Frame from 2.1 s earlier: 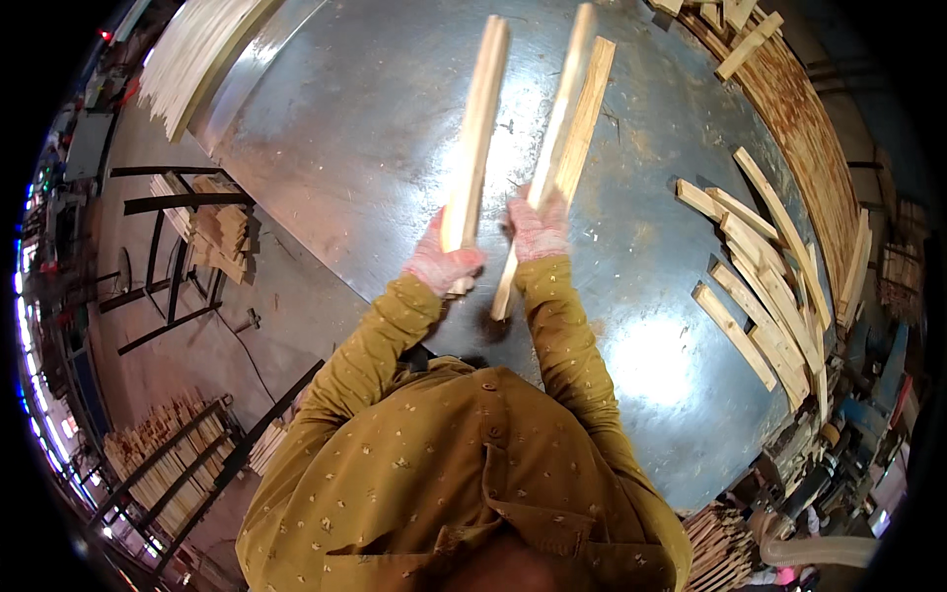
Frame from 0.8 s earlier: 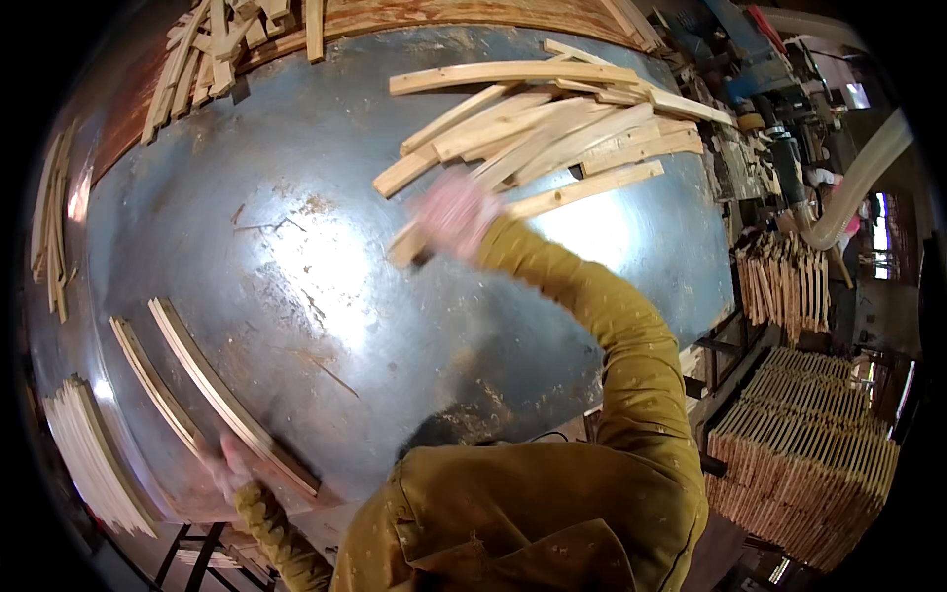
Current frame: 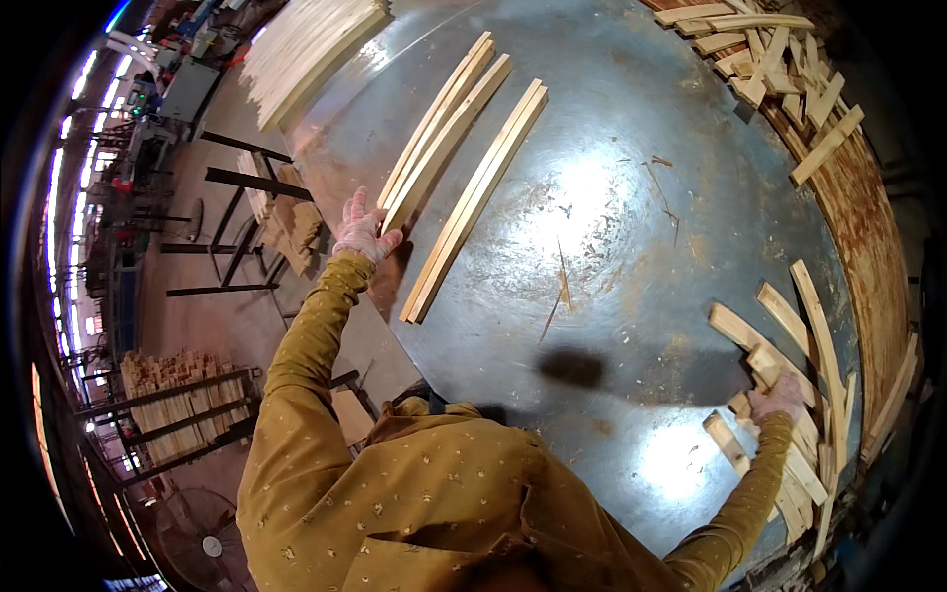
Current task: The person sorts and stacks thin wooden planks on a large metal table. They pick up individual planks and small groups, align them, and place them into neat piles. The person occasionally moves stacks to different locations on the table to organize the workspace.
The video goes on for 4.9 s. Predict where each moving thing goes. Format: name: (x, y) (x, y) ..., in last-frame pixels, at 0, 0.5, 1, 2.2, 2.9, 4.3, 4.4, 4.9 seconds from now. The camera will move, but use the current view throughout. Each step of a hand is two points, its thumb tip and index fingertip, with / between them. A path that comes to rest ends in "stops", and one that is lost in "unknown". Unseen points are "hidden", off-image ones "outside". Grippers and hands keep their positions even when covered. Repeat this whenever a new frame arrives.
curved pale wooden plank: (448, 141) (411, 139) stops
pale wooden planks held together: (784, 400) (669, 329) (653, 269) (490, 187) (480, 218) stops
tan wooden plank: hidden (775, 334) (731, 285) (502, 200) hidden hidden hidden hidden
long knotted wooden plank: hidden hidden (660, 315) (660, 315) (614, 193) (549, 301) (545, 288) (521, 282)
pale wooden plank: hidden hidden hidden hidden hidden (652, 362) (674, 370) (615, 333)
pale wooden plank: hidden hidden hidden hidden hidden (648, 302) (664, 315) (543, 274)
tan wooden plank: hidden hidden hidden hidden hidden (604, 259) (598, 252) (605, 233)
left hand: (394, 234)/(383, 205) (402, 218)/(382, 178) (627, 326)/(618, 313) (469, 283)/(451, 234) (551, 273)/(571, 283) (561, 329)/(556, 306) (552, 310)/(547, 280) (552, 295)/(561, 293)
right hand: (753, 398)/(787, 368) (635, 342)/(656, 337) (730, 251)/(775, 265) (469, 278)/(501, 244) (592, 364)/(657, 298) (612, 379)/(631, 367) (625, 388)/(647, 372) (598, 321)/(591, 307)

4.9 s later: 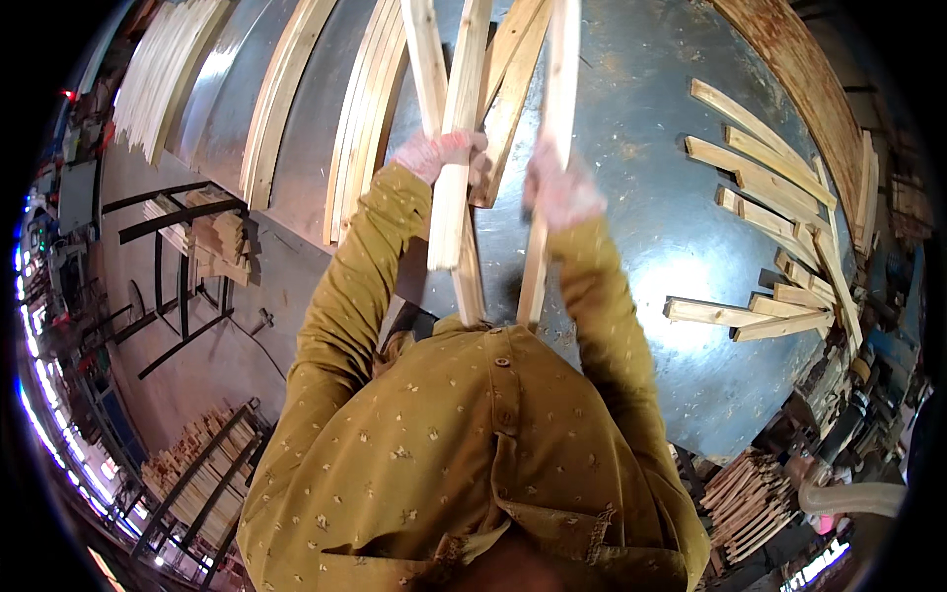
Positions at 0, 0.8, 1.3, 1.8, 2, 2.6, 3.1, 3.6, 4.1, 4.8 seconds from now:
long knotted wooden plank: (440, 148) (420, 128) (415, 167) (385, 167) hidden hidden hidden hidden hidden hidden
pale wooden plank: (553, 148) (449, 129) (437, 127) (406, 142) hidden hidden hidden hidden hidden hidden
pale wooden plank: (459, 133) (436, 122) (427, 127) (392, 143) hidden hidden hidden hidden hidden hidden
tan wooden plank: (500, 62) (552, 115) (464, 135) (420, 144) hidden hidden hidden hidden hidden hidden
flat tan wooden plank: (509, 107) (509, 107) (509, 107) (508, 61) (521, 73) outside outside stops
flat tan wooden plank: hidden hidden hidden hidden hidden (712, 139) (682, 144) (587, 190) (513, 186) (458, 99)
knotted wooden plank: hidden hidden hidden hidden hidden (789, 323) (783, 316) (659, 185) (644, 193) (589, 165)
left hand: (474, 140)/(484, 141) (439, 136)/(423, 101) (438, 137)/(407, 125) (321, 151)/(311, 147) (456, 205)/(443, 172) outside (710, 148)/(711, 103) (579, 194)/(588, 210) (516, 177)/(507, 160) (547, 125)/(593, 64)
right hand: (531, 143)/(518, 138) (528, 159)/(546, 120) (442, 161)/(476, 140) (450, 150)/(508, 108) (504, 132)/(528, 125) (737, 312)/(757, 351) (740, 314)/(746, 319) (645, 244)/(622, 209) (649, 241)/(596, 213) (642, 258)/(592, 249)

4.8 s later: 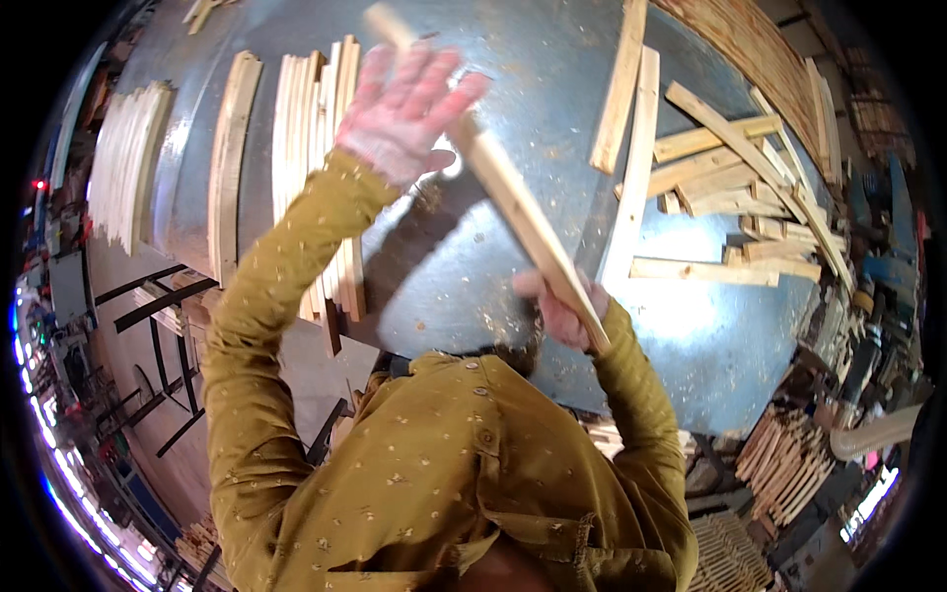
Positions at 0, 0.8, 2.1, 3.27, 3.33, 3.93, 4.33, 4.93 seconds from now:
knotted wooden plank: (500, 181) (388, 136) (338, 187) (338, 187) (338, 187) (338, 187) (338, 187) hidden
long curved wooden plank: (638, 166) (594, 156) (636, 351) (578, 310) (585, 308) (582, 358) (610, 361) (610, 506)
bunch of curved pale planks: hidden (283, 167) (285, 183) (217, 187) (219, 188) (232, 152) (218, 154) hidden
left hand: (440, 158)/(458, 86) (374, 176)/(360, 175) (307, 100)/(292, 73) (231, 250)/(242, 256) (244, 255)/(242, 264) (251, 219)/(214, 204) (236, 227)/(208, 209) (412, 256)/(401, 217)
right hand: (577, 257)/(527, 261) (563, 202)/(579, 186) (527, 375)/(547, 366) (496, 301)/(539, 295) (507, 320)/(548, 315) (496, 361)/(529, 357) (502, 398)/(546, 413) (575, 495)/(565, 494)

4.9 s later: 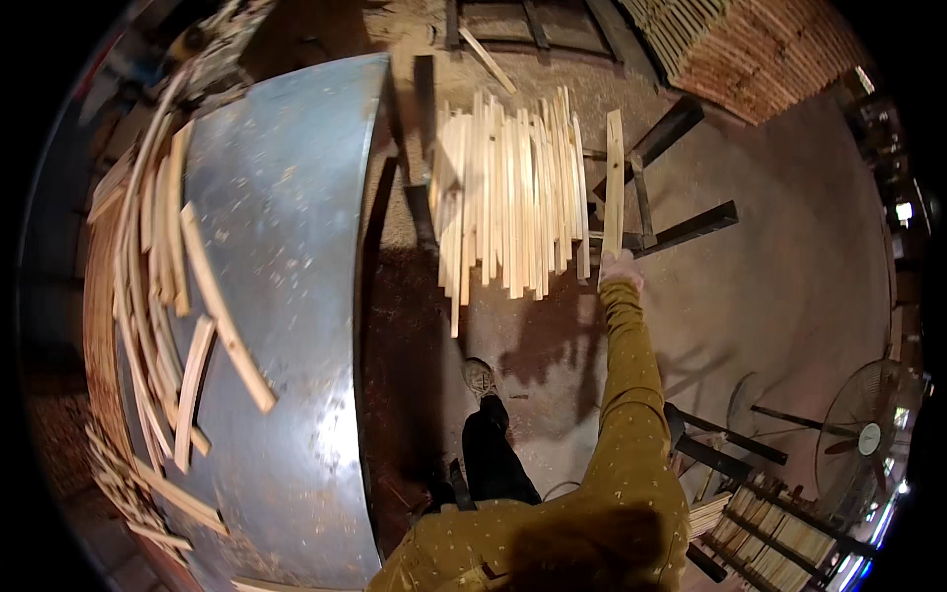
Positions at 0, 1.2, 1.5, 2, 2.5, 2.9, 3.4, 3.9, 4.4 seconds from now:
wooden plank with dark knots: hidden (210, 569) (215, 559) (129, 532) stops
flat tan wooden plank: (184, 540) (184, 540) (184, 540) (184, 540) (176, 492) (237, 510) (285, 578) (298, 581) (298, 581)
flat pale wooden plank: (161, 523) (161, 523) (161, 523) (161, 523) (163, 490) (210, 499) (224, 532) (246, 572) outside
left hand: (331, 539)/(304, 552) (221, 560)/(169, 576) (222, 535)/(215, 518) (307, 563)/(283, 571) (280, 572)/(274, 578) (250, 513)/(253, 504) (320, 583)/outside (263, 552)/(264, 543) outside
right hand: (611, 250)/(619, 259) (276, 510)/(275, 499) (295, 511)/(286, 481) (156, 508)/(141, 480) (215, 514)/(201, 485) (268, 502)/(254, 478) (276, 520)/(255, 500) (207, 485)/(179, 458) (220, 463)/(184, 435)

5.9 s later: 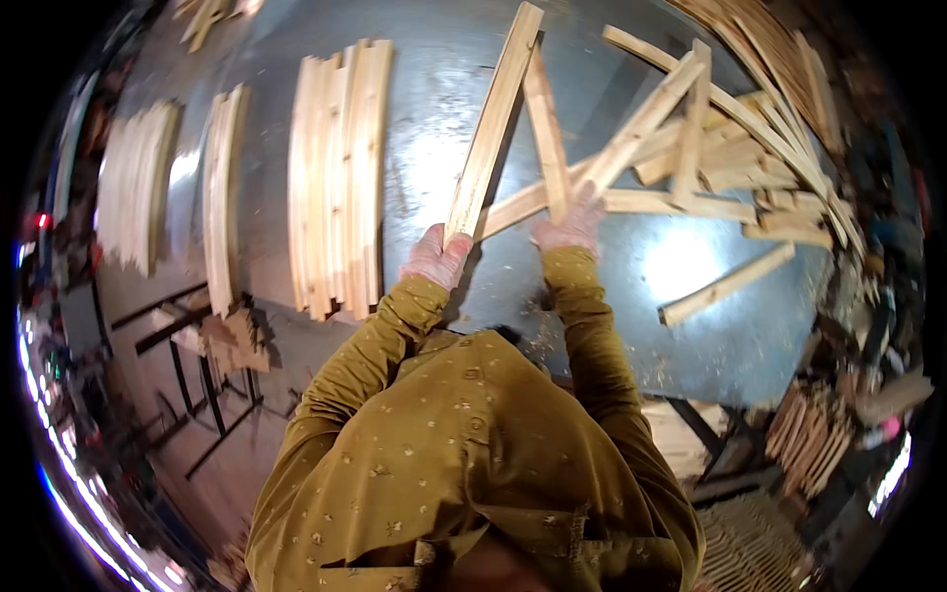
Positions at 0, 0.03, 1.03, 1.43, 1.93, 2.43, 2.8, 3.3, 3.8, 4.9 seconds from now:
pale wooden plank: (545, 130) (542, 127) (395, 135) (246, 222) (228, 214) hidden hidden hidden hidden hidden
tan wooden plank: (639, 126) (632, 121) (452, 172) (403, 186) (441, 176) (483, 176) (410, 177) (415, 180) hidden hidden
thin curved wooden plank: hidden hidden hidden hidden (419, 176) (422, 145) (254, 168) (246, 183) (234, 168) hidden
flat pale wooden plank: hidden hidden hidden hidden hidden (661, 121) (661, 121) (602, 101) (497, 125) (387, 140)
left hand: (469, 240)/(462, 232) (453, 241)/(444, 231) (393, 265)/(374, 235) (260, 280)/(244, 271) (294, 256)/(281, 239) (416, 253)/(406, 240) (264, 270)/(250, 265) (253, 274)/(215, 259) (265, 220)/(241, 194) (401, 236)/(359, 204)
right hand: (553, 221)/(597, 186) (549, 224)/(595, 185) (432, 196)/(473, 180) (406, 186)/(455, 158) (418, 201)/(445, 172) (459, 191)/(472, 179) (396, 198)/(416, 170) (572, 127)/(571, 80) outside/(517, 12) (441, 123)/(453, 140)

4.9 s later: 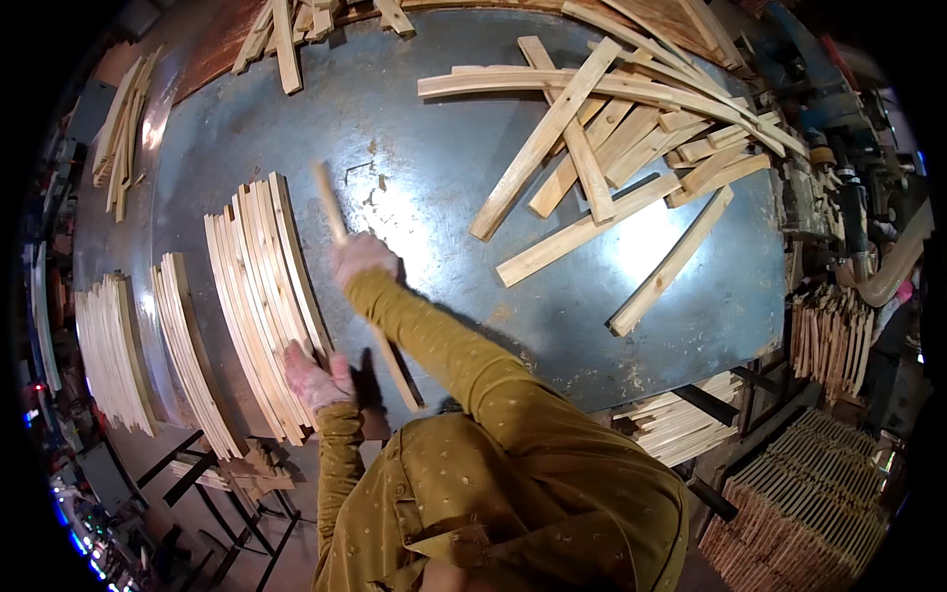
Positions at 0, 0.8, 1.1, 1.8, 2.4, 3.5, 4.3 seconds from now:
thin tan wooden plank: (365, 289) (314, 297) hidden hidden hidden hidden hidden
knotted wooden plank: (545, 136) (426, 259) (372, 216) (380, 262) (371, 289) (316, 331) hidden
long curved wooden plank: hidden (543, 35) (516, 32) (510, 98) (415, 82) (240, 265) (646, 323)
long tan wooden plank: (540, 80) (540, 80) (540, 80) (540, 80) (540, 80) (453, 164) (615, 283)
left hand: (344, 351)/(297, 336) (407, 269)/(375, 226) (372, 274)/(371, 279) (385, 290)/(373, 292) (382, 328)/(373, 325) (273, 344)/(267, 316) (530, 404)/(535, 377)
right hand: (333, 241)/(354, 248) (485, 239)/(477, 222) (558, 78)/(586, 37) (586, 186)/(595, 170) (444, 176)/(475, 132) (565, 198)/(557, 177) (730, 215)/(706, 187)

